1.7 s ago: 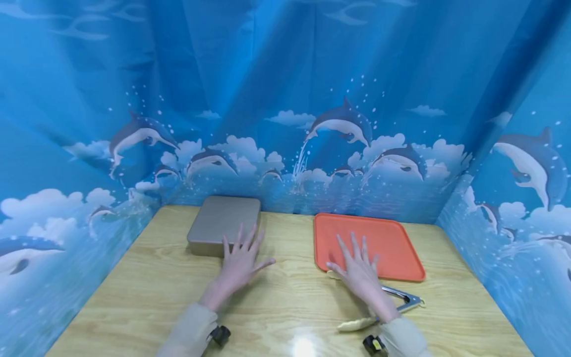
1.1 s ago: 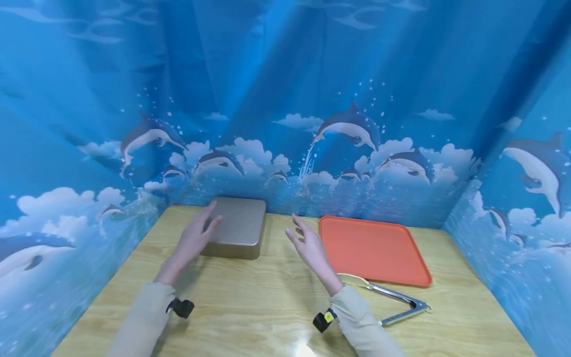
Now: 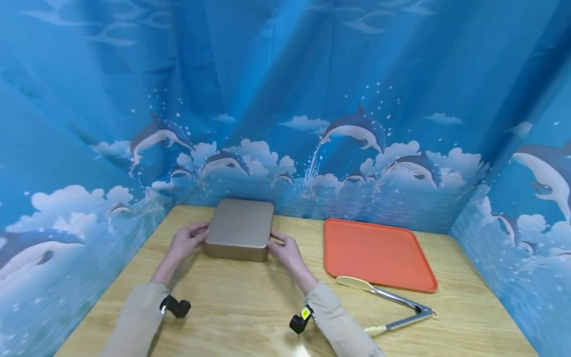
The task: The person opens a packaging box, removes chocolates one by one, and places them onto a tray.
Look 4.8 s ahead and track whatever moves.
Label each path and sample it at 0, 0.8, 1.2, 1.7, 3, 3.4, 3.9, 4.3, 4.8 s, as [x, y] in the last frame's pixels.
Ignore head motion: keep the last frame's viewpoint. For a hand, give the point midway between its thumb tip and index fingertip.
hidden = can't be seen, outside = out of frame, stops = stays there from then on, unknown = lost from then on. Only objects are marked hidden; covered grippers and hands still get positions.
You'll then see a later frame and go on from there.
square gold tin box base: [236, 252] [254, 258] [265, 263] [275, 270] [291, 290] stops
square gold tin lid: [241, 223] [257, 228] [267, 233] [278, 238] [292, 255] stops
left hand: [207, 227] [225, 233] [234, 236] [244, 242] [255, 261] [256, 262] [256, 252] [257, 251] [256, 247]
right hand: [268, 237] [286, 244] [296, 250] [308, 257] [325, 276] [328, 275] [332, 262] [327, 260] [326, 259]

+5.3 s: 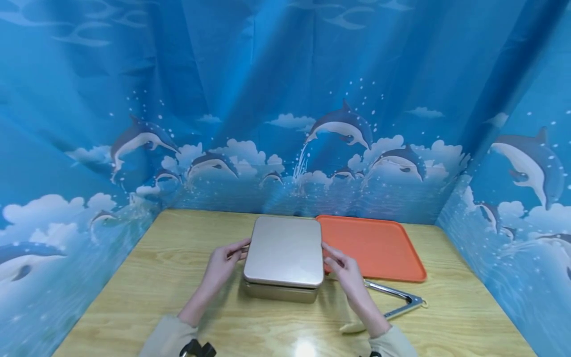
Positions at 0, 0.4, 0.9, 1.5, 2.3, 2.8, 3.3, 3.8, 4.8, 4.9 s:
square gold tin lid: [285, 250] [287, 245] [289, 243] [292, 228] [290, 244] [277, 242] [239, 239] [208, 246] [196, 259] [196, 261]
left hand: [244, 246] [248, 243] [250, 239] [249, 227] [254, 231] [239, 234] [204, 233] [173, 240] [163, 256] [164, 257]
right hand: [322, 251] [326, 254] [328, 246] [330, 236] [329, 241] [312, 238] [276, 235] [243, 244] [224, 269] [224, 272]

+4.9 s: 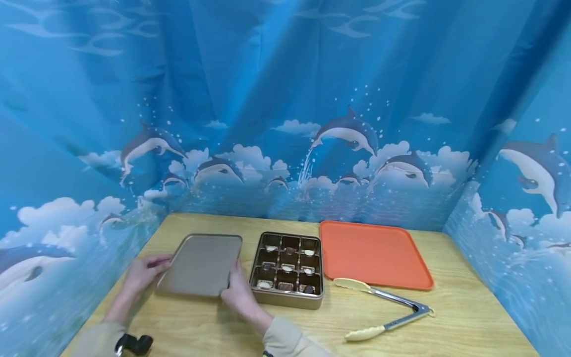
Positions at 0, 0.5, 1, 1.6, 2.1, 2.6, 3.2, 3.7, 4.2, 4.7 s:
metal tongs with cream tips: [389, 307] [389, 307] [389, 307] [389, 307] [389, 307] [389, 307] [388, 308] [387, 307] [383, 277] [358, 257]
left hand: [170, 260] [173, 262] [179, 250] [219, 230] [255, 238] [263, 250] [262, 254] stops
right hand: [229, 275] [225, 275] [221, 259] [268, 232] [319, 236] [354, 268] [374, 310] [370, 309] [363, 276] [345, 251]

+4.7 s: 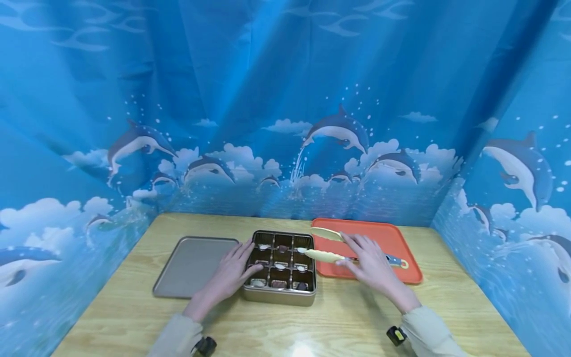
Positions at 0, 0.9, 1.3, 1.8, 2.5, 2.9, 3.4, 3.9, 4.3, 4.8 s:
metal tongs with cream tips: [350, 253] [320, 222] [299, 214] [282, 213] [278, 216] [290, 220] [303, 221] [341, 212] [357, 215] [354, 218]
white chocolate piece: [264, 246] [264, 246] [264, 246] [263, 245] [260, 244] [259, 242] [263, 233] [298, 214] [319, 221] [320, 227]
right hand: [337, 247] [300, 224] [277, 223] [267, 227] [267, 232] [272, 232] [282, 224] [317, 211] [335, 216] [333, 222]

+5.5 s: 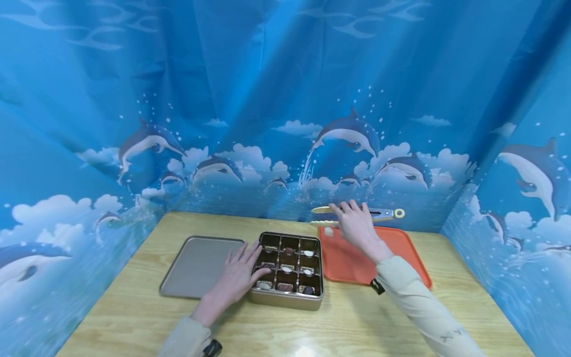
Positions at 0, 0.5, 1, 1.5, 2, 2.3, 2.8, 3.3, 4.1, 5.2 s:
metal tongs with cream tips: [356, 215] [338, 213] [315, 219] [304, 220] [304, 223] [308, 224] [325, 225] [354, 217] [389, 226] [382, 219]
dark brown chocolate piece: [289, 252] [289, 252] [289, 252] [288, 250] [286, 249] [285, 248] [289, 242] [310, 224] [351, 232] [352, 234]
right hand: [330, 215] [312, 220] [297, 230] [292, 235] [293, 237] [296, 236] [302, 232] [328, 218] [366, 227] [355, 218]

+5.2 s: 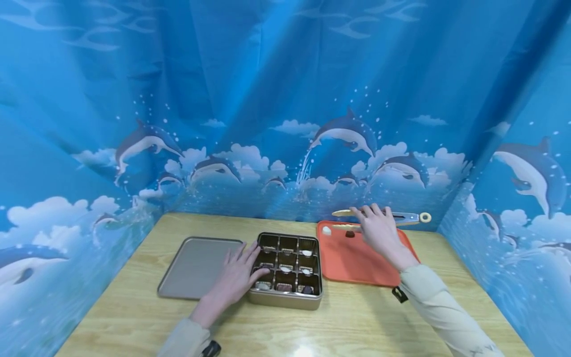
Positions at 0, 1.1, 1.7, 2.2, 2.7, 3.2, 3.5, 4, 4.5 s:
metal tongs with cream tips: [379, 218] [332, 220] [323, 221] [330, 225] [342, 225] [369, 221] [399, 221] [414, 230] [413, 232]
white chocolate piece: [306, 253] [306, 253] [306, 252] [304, 250] [301, 239] [324, 222] [353, 218] [372, 233] [371, 235]
right hand: [353, 217] [314, 233] [312, 238] [312, 239] [318, 230] [347, 219] [372, 217] [388, 229] [386, 227]

